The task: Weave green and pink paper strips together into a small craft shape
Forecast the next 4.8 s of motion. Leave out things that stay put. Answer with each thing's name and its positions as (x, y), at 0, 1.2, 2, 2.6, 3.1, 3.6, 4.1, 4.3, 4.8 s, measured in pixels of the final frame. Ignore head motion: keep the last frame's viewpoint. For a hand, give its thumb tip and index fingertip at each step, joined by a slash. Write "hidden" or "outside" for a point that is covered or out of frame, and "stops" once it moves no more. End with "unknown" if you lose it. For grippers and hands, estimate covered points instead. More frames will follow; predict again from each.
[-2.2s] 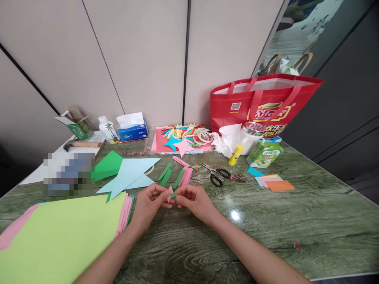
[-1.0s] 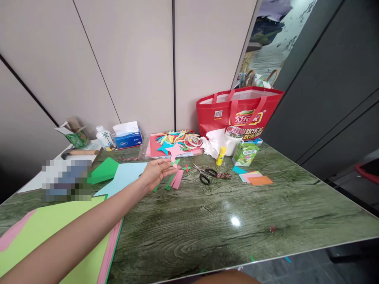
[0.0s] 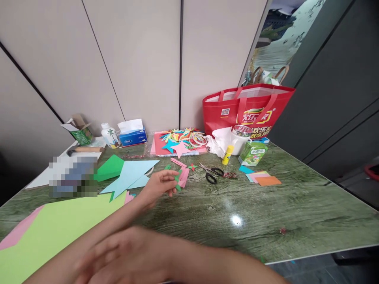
woven green and pink paper star: (178, 177) (169, 190) (169, 191) (177, 176) (190, 167) (190, 158) (176, 139) (174, 139) hidden
woven green and pink paper star: (192, 167) (192, 167) (192, 167) (192, 167) (192, 167) (188, 160) (175, 141) (173, 141) hidden
left hand: (181, 183)/(180, 177) (172, 189)/(167, 198) (170, 188)/(166, 198) (168, 187)/(168, 193) (168, 188)/(168, 190) stops
right hand: (103, 271)/(97, 266) (169, 192)/(172, 192) (169, 193)/(172, 199) (181, 175)/(182, 183) (194, 166)/(195, 166) (188, 161)/(192, 162) (175, 142)/(179, 141) (175, 140)/(178, 139) (178, 158)/(175, 159)

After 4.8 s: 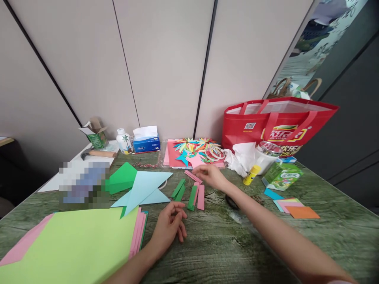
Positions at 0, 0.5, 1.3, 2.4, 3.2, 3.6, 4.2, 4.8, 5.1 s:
pink paper strip: (201, 197) (202, 201) (193, 216) (193, 223) (189, 218) (190, 220) (195, 218) stops
left hand: (186, 211)/(185, 208) (189, 218)/(194, 218) (195, 220)/(193, 213) (197, 225)/(195, 219) (194, 224)/(197, 212) (197, 225)/(196, 216) (190, 211)/(196, 223) (196, 220)/(196, 229) (194, 219)/(193, 230)
right hand: (198, 173)/(193, 173) (199, 211)/(195, 188) (196, 239)/(192, 215) (196, 220)/(194, 205) (197, 218)/(193, 205) (197, 215)/(195, 212) (204, 204)/(201, 202) (196, 217)/(195, 211) (196, 222)/(194, 221)

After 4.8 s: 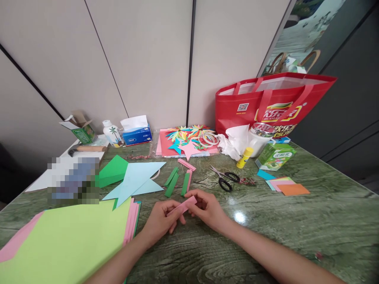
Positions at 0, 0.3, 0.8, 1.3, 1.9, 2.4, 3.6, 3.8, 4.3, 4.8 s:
pink paper strip: (182, 207) (183, 206) (178, 217) (183, 208) (184, 206) stops
left hand: (186, 207)/(187, 216) (184, 206)/(184, 217) (187, 211)/(185, 217) (184, 207)/(188, 207) (184, 206)/(188, 207) (184, 208)/(187, 208) (182, 205)/(183, 204) (183, 204)/(184, 206) (183, 202)/(184, 206) (183, 204)/(182, 203)
right hand: (186, 204)/(186, 199) (186, 209)/(185, 208) (184, 216)/(184, 214) (186, 205)/(187, 204) (188, 206)/(185, 206) (187, 206)/(185, 208) (187, 204)/(190, 205) (187, 203)/(192, 208) (187, 201)/(191, 206) (199, 197)/(184, 193)

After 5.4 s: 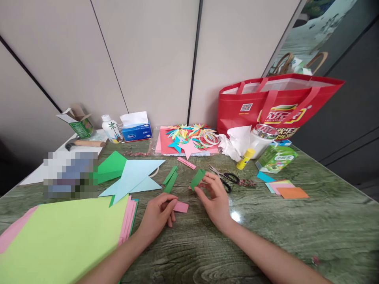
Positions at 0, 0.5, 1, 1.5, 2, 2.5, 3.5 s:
pink paper strip: (181, 207) (179, 214) stops
pink paper strip: (195, 183) (187, 202) (191, 195) (181, 197) (181, 202) stops
green paper strip: (197, 179) (190, 189) (180, 186) stops
left hand: (178, 201)/(180, 202) (181, 204)/(180, 195) (176, 198)/(174, 202) (179, 198)/(181, 210) (183, 207)/(186, 212) (186, 210)/(188, 209) (183, 203)/(182, 212)
right hand: (199, 188)/(199, 181) (191, 192)/(196, 195) (195, 188)/(199, 180) (193, 202)/(186, 202) (186, 211)/(180, 208) (185, 205)/(184, 200) (184, 203)/(189, 204)

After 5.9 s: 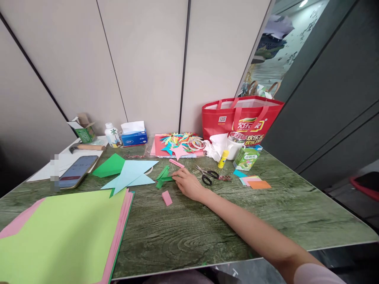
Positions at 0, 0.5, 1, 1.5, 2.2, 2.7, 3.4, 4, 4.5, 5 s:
green paper strip: (167, 179) (165, 182) (163, 183) (168, 174) (166, 186) (163, 187) (167, 184) stops
right hand: (177, 182)/(170, 181) (178, 184)/(170, 182) (176, 185)/(167, 183) (172, 180)/(170, 177) (170, 188)/(166, 188) (170, 194)/(162, 193) (171, 187)/(169, 189) (172, 185)/(171, 182) stops

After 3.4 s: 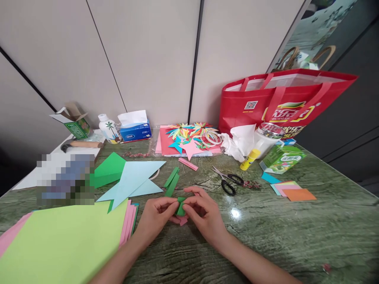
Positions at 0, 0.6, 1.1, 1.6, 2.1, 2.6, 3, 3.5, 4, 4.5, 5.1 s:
green paper strip: (181, 207) (183, 204) (182, 205) (183, 205) (182, 208) (182, 208) (183, 207) (181, 209) (189, 193) (184, 192) (184, 192)
green paper strip: (172, 185) (172, 185) (172, 185) (172, 185) (172, 185) (172, 185) (172, 185) (172, 185) (172, 185) (174, 184) (185, 197)
left hand: (182, 204)/(183, 208) (183, 208)/(180, 210) (181, 206)/(178, 206) (182, 206)/(181, 209) (183, 207)/(182, 213) (183, 208)/(182, 208) (183, 208)/(181, 208) (184, 207)/(180, 213) (169, 199)/(170, 197) (166, 197)/(169, 194) (175, 203)/(176, 191)
right hand: (186, 207)/(183, 208) (187, 203)/(185, 198) (188, 202)/(186, 200) (188, 203)/(186, 202) (185, 207)/(184, 202) (188, 204)/(188, 203) (188, 203)/(186, 203) (187, 203)/(188, 209) (195, 190)/(194, 188) (191, 195)/(190, 185) (192, 198)/(194, 189)

